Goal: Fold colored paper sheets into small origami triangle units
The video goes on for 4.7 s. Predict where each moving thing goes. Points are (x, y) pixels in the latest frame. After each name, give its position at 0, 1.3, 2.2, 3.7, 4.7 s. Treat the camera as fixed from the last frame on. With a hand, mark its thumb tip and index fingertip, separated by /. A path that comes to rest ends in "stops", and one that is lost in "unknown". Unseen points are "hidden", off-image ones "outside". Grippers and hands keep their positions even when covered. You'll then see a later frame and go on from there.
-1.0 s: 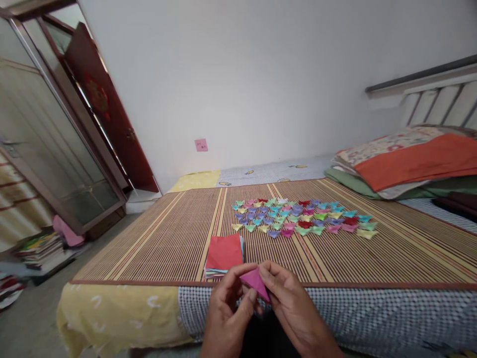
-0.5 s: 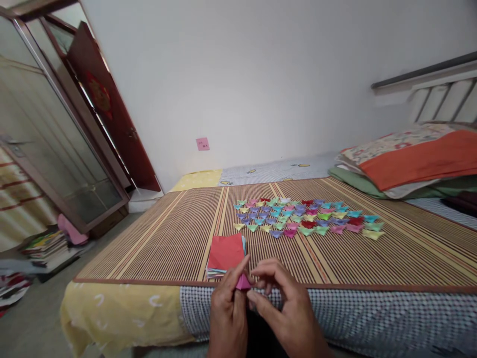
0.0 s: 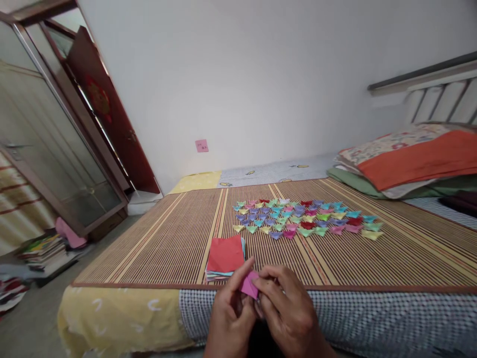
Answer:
left hand: (253, 292)/(252, 261) (255, 276)/(259, 290) (254, 283)/(257, 279) (248, 286)/(252, 286) (245, 277)/(238, 276)
right hand: (267, 285)/(253, 284) (258, 273)/(263, 288) (255, 272)/(260, 272) (256, 286)/(257, 297) (251, 279)/(253, 282)

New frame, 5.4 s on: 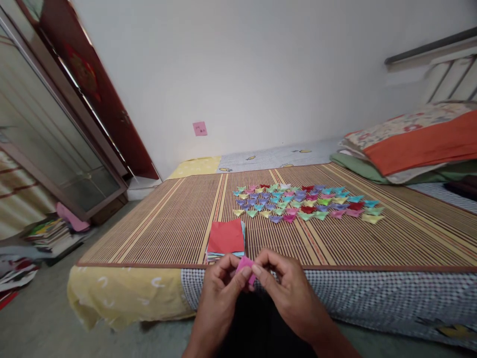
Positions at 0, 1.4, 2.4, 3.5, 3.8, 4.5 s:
magenta origami paper: (247, 270) (252, 258) (247, 254) (248, 257) (247, 256) (248, 259)
left hand: (253, 265)/(250, 277) (252, 260)/(251, 258) (250, 261)/(248, 262) (251, 256)/(242, 259) (247, 257)/(247, 269) (251, 261)/(250, 273)
right hand: (251, 263)/(254, 282) (256, 261)/(260, 270) (259, 261)/(255, 265) (253, 258)/(256, 264) (251, 256)/(251, 257) (253, 256)/(252, 268)

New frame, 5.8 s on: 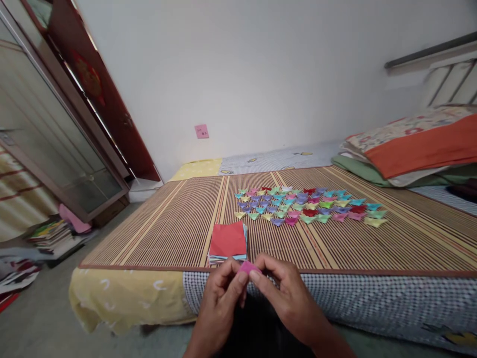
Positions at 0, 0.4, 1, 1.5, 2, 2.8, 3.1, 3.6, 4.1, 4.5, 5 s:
magenta origami paper: (248, 267) (258, 229) (255, 200) (249, 205) (253, 209) (253, 205) (252, 202) (253, 205) (257, 210) (259, 215) (251, 206)
left hand: (248, 268)/(245, 286) (257, 227)/(252, 243) (251, 197)/(251, 198) (250, 203)/(249, 206) (256, 203)/(253, 209) (252, 203)/(252, 207) (250, 201)/(249, 204) (251, 204)/(252, 205) (253, 203)/(251, 201) (261, 208)/(261, 209) (250, 201)/(249, 198)
right hand: (249, 267)/(252, 287) (260, 229)/(261, 242) (257, 202)/(254, 209) (253, 204)/(252, 208) (256, 204)/(255, 209) (259, 198)/(259, 205) (261, 196)/(261, 202) (260, 202)/(258, 205) (263, 202)/(258, 206) (258, 205)/(253, 206) (259, 206)/(257, 210)

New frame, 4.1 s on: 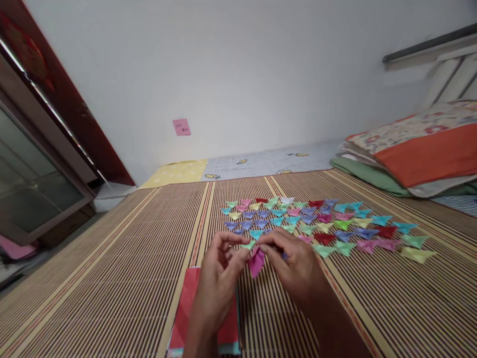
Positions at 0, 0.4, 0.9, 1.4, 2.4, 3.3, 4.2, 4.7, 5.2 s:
magenta origami paper: (256, 262) (260, 274) (245, 252) (249, 257) (245, 248) (251, 250) (245, 251) (248, 257) (248, 255)
left hand: (249, 249)/(245, 242) (263, 260)/(262, 257) (242, 243)/(240, 235) (250, 247)/(246, 255) (242, 243)/(244, 249) (246, 246)/(255, 248) (248, 251)/(255, 244) (245, 243)/(251, 248) (252, 254)/(252, 249)
right hand: (264, 243)/(257, 251) (257, 249)/(248, 252) (258, 250)/(256, 260) (258, 247)/(255, 257) (259, 240)/(257, 249) (261, 248)/(258, 249) (258, 249)/(254, 255) (260, 252)/(258, 261) (258, 253)/(255, 260)

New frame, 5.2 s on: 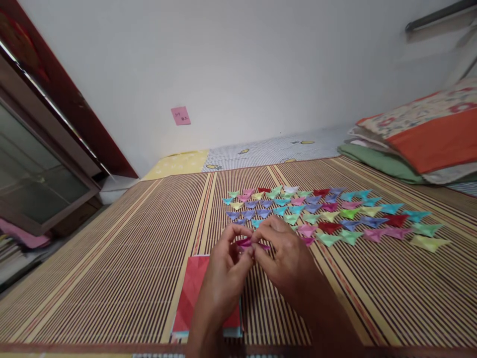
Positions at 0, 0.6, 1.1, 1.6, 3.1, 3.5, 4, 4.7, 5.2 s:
magenta origami paper: (249, 245) (250, 244) (256, 241) (254, 239) (406, 249) (403, 247) stops
left hand: (253, 244)/(253, 239) (245, 242)/(252, 248) (249, 242)/(258, 248) (248, 233)/(245, 240) (238, 231)/(234, 229) (241, 232)/(236, 230) (241, 233)/(237, 231) (187, 224)/(190, 225) (123, 245)/(119, 248)
right hand: (259, 243)/(256, 250) (259, 238)/(259, 243) (264, 237)/(265, 245) (264, 236)/(266, 244) (401, 238)/(404, 230) (404, 235)/(408, 231) (405, 256)/(396, 255) (393, 248)/(393, 254) (225, 315)/(219, 305)

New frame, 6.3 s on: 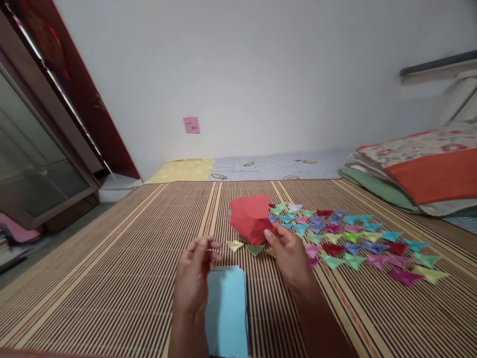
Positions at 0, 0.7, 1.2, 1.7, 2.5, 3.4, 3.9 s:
red paper sheet: (250, 218) (238, 254) (248, 255) (252, 250) (248, 234) (247, 240) (244, 241)
left hand: (209, 236)/(211, 237) (224, 242)/(224, 238) (233, 241)/(236, 239) (243, 250)/(244, 247) (233, 244)/(232, 247) (245, 246)/(235, 239) (240, 241)/(238, 248)
right hand: (263, 229)/(257, 229) (276, 238)/(263, 235) (262, 240)/(259, 240) (268, 234)/(266, 240) (266, 235)/(264, 237) (264, 235)/(268, 228) (261, 241)/(260, 243)

